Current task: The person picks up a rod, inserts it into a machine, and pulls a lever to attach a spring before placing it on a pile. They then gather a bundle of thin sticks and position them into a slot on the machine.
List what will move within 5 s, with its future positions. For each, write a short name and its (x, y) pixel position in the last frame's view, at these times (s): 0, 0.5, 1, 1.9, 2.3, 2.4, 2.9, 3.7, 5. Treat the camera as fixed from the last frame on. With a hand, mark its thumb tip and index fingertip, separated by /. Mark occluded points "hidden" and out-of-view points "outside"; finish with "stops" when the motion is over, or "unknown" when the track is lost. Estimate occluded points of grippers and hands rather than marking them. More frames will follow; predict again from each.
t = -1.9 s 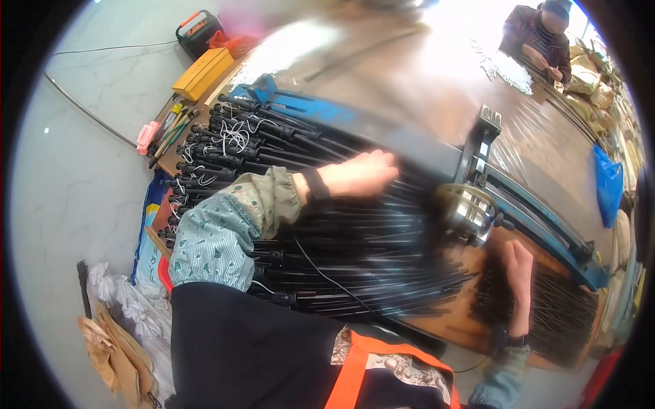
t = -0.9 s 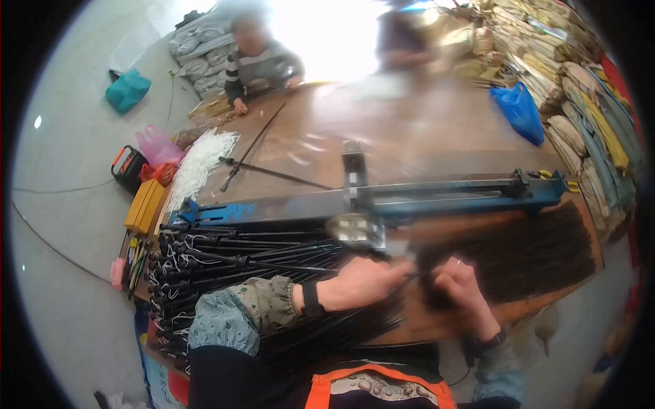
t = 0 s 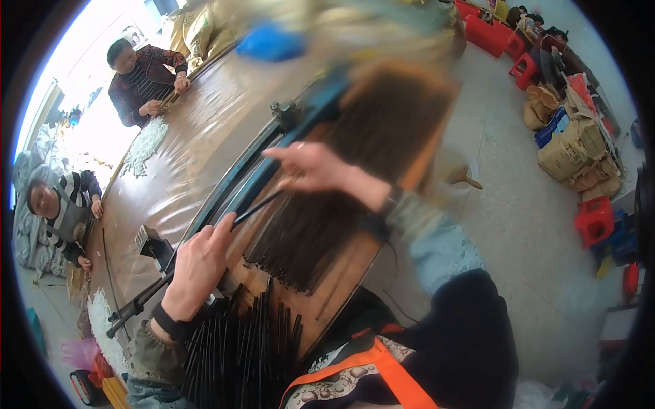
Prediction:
black umbrella shaft rod: (194, 256) (199, 253) (159, 286) (127, 313) (119, 336) (128, 354) (148, 341) (158, 308) (148, 287)
long thin coil spring: (317, 169) (312, 155) (265, 201) (177, 220) (116, 247) (115, 265) (168, 262) (194, 228) hidden
left hand: (218, 240)/(218, 224) (233, 232)/(234, 216) (184, 267)/(187, 251) (138, 315)/(131, 303) (116, 347)/(111, 343) (121, 359)/(115, 354) (140, 339)/(137, 335) (165, 281)/(162, 283) (155, 312)/(153, 310)
right hand: (284, 179)/(272, 156) (303, 136)/(300, 122) (250, 215)/(240, 197) (226, 219)/(221, 212) (157, 267)/(153, 261) (156, 272)/(153, 266) (193, 217)/(196, 216) (224, 185)/(227, 180) (255, 254)/(256, 245)

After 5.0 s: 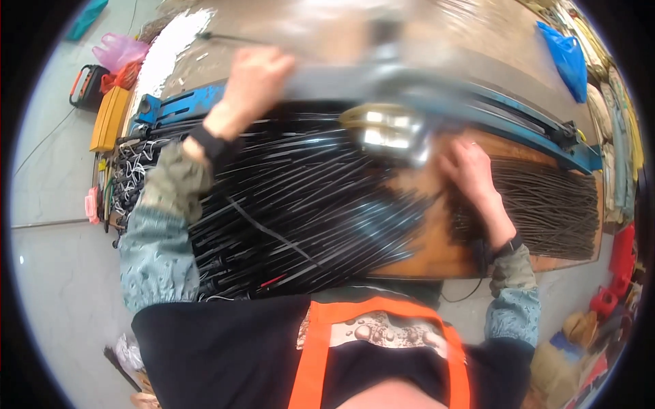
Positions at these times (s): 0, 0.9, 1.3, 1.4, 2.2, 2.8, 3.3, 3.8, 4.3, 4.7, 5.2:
black umbrella shaft rod: (281, 49) (288, 17) stops
black umbrella shaft rod: hidden (244, 160) (261, 175) (266, 177) (355, 175) (399, 115) (446, 91) (368, 71) (309, 72) (303, 94) (206, 46)
long thin coil spring: hidden hidden (477, 189) (476, 188) (491, 197) (511, 158) (538, 163) (522, 162) (510, 149) (494, 151) outside
left hand: (288, 75)/(289, 71) (303, 164)/(326, 142) (330, 187)/(342, 169) (345, 186)/(356, 168) (355, 184)/(375, 170) (404, 130)/(430, 120) (465, 106)/(481, 105) (427, 101)/(450, 98) (386, 99)/(415, 93) (369, 105)/(391, 98) (215, 48)/(218, 28)
right hand: (440, 155)/(451, 153) (434, 161)/(440, 163) (430, 179)/(430, 171) (432, 183)/(434, 174) (453, 194)/(456, 179) (485, 155)/(505, 130) (524, 151)/(544, 137) (517, 156)/(517, 150) (495, 142)/(501, 131) (476, 136)/(483, 119) (378, 47)/(375, 40)

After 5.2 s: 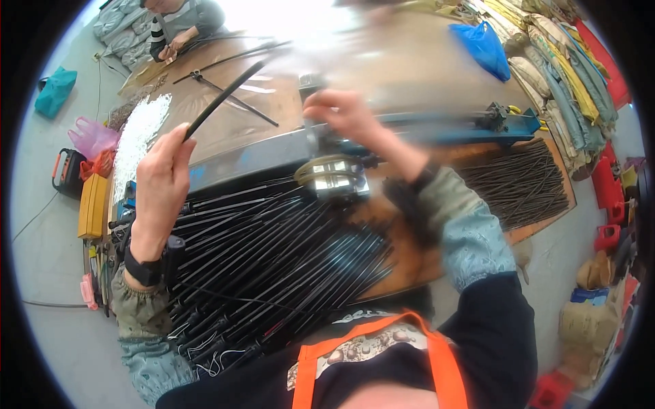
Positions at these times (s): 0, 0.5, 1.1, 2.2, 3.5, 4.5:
black umbrella shaft rod: (181, 141) (173, 157) (210, 158) (261, 140) hidden hidden
black umbrella shaft rod: hidden hidden hidden hidden (286, 232) (339, 237)
long thin coil spring: (297, 59) (266, 79) (370, 120) hidden hidden hidden
dark metal sliding lever of the machine: (492, 119) (492, 119) (492, 119) (351, 121) (486, 106) (486, 106)
left hand: (189, 142)/(187, 125) (181, 160)/(179, 147) (284, 139)/(277, 139) (297, 129)/(289, 132) (311, 229)/(306, 225) (379, 222)/(383, 208)
right hand: (309, 112)/(306, 107) (304, 116)/(302, 116) (413, 115)/(417, 115) (383, 160)/(382, 148) (423, 233)/(423, 229) (416, 203)/(413, 189)

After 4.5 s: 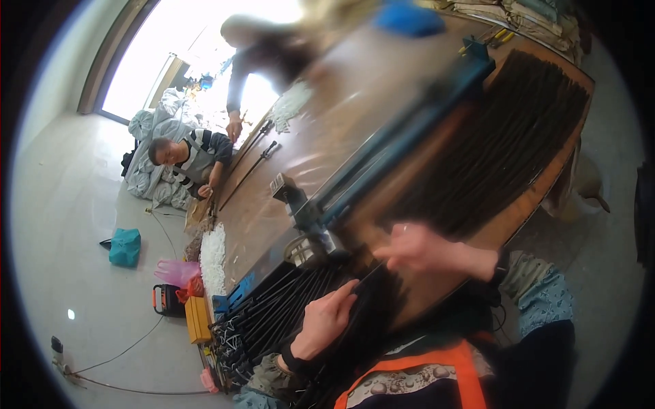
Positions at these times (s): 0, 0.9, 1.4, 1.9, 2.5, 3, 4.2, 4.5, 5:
black umbrella shaft rod: (307, 322) (296, 224) (292, 254) (293, 220) (304, 213) (279, 245) (232, 278) (238, 269) (272, 250)
long thin coil spring: (414, 240) (416, 165) (425, 210) (418, 160) (430, 148) (386, 182) (244, 203) (252, 195) (337, 182)
left hand: (353, 297)/(355, 282) (320, 216)/(327, 201) (330, 242)/(340, 227) (324, 217)/(327, 203) (336, 197)/(340, 184) (297, 229)/(301, 218) (227, 278)/(223, 274) (233, 268)/(230, 262) (296, 224)/(294, 227)
right hand: (390, 264)/(378, 253) (396, 180)/(391, 167) (393, 222)/(389, 211) (420, 178)/(412, 147) (415, 157)/(411, 140) (379, 190)/(379, 188) (285, 217)/(282, 212) (295, 200)/(298, 197) (369, 144)/(373, 141)

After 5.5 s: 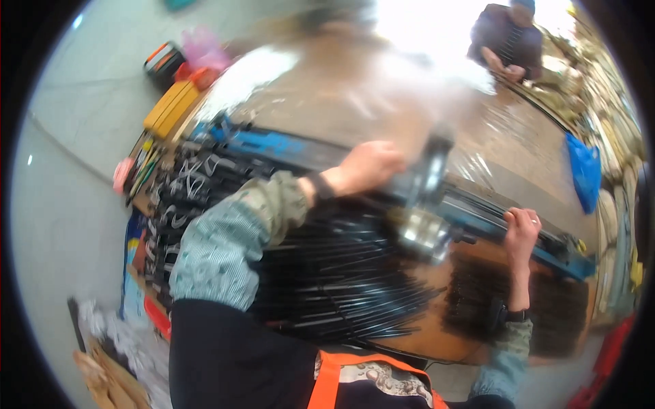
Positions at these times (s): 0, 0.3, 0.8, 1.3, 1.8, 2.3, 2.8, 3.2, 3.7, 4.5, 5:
black umbrella shaft rod: (333, 151) (345, 153) (354, 151) (332, 128) (349, 119) stops
black umbrella shaft rod: hidden hidden hidden hidden hidden (307, 209) (351, 246) (435, 229) (470, 215) (474, 221) (448, 186)
long thin coil spring: hidden hidden hidden hidden hidden (492, 272) (489, 299) (516, 264) (539, 268) (525, 270) (525, 265)
dark metal sliding lever of the machine: (561, 246) (507, 209) (452, 189) (561, 241) stops
left hand: (402, 170)/(397, 164) (406, 168)/(397, 167) (408, 168)/(401, 167) (352, 130)/(357, 126) (357, 213)/(357, 211) (355, 230)/(369, 219) (417, 279)/(430, 266) (451, 241)/(469, 236) (481, 232)/(494, 228) (481, 242)/(499, 238) (475, 222)/(493, 216)
right hand: (510, 214)/(513, 214) (479, 235)/(481, 223) (463, 242)/(469, 230) (464, 274)/(466, 269) (467, 271)/(476, 273) (458, 266)/(461, 265) (451, 285)/(452, 280) (496, 265)/(514, 249) (552, 265)/(557, 263) (549, 268)/(550, 267) (523, 277)/(530, 264)

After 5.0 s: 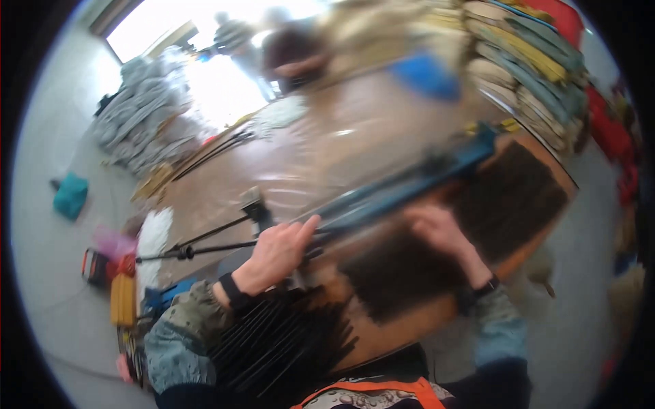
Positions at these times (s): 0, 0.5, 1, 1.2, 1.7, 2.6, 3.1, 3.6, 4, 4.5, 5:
black umbrella shaft rod: (251, 243) (222, 263) (200, 276) (202, 285) (208, 298) (157, 281) (165, 277) (201, 270) (202, 270) (219, 255) (219, 260)
long thin coil spring: (399, 218) (371, 239) (348, 239) (347, 240) (336, 251) (202, 208) (212, 210) (303, 217) (304, 216) hidden hidden
dark metal sliding lever of the machine: (435, 166) (435, 166) (435, 166) (435, 166) (435, 166) (435, 166) (435, 166) (435, 166) (435, 166) (334, 195) (315, 207)
left hand: (305, 241)/(315, 221) (274, 262)/(290, 246) (241, 267)/(255, 251) (240, 275)/(252, 259) (251, 288)/(258, 277) (158, 284)/(155, 275) (168, 280)/(164, 273) (242, 250)/(239, 250) (247, 245)/(246, 245) (253, 236)/(250, 240) (249, 239)/(249, 239)
right hand: (408, 229)/(406, 211) (357, 242)/(358, 240) (345, 235)/(346, 232) (332, 237)/(335, 233) (321, 258)/(317, 246) (241, 229)/(242, 224) (243, 229)/(242, 223) (340, 192)/(347, 191) (338, 192)/(346, 190) (340, 231)/(331, 220) (336, 249)/(336, 236)

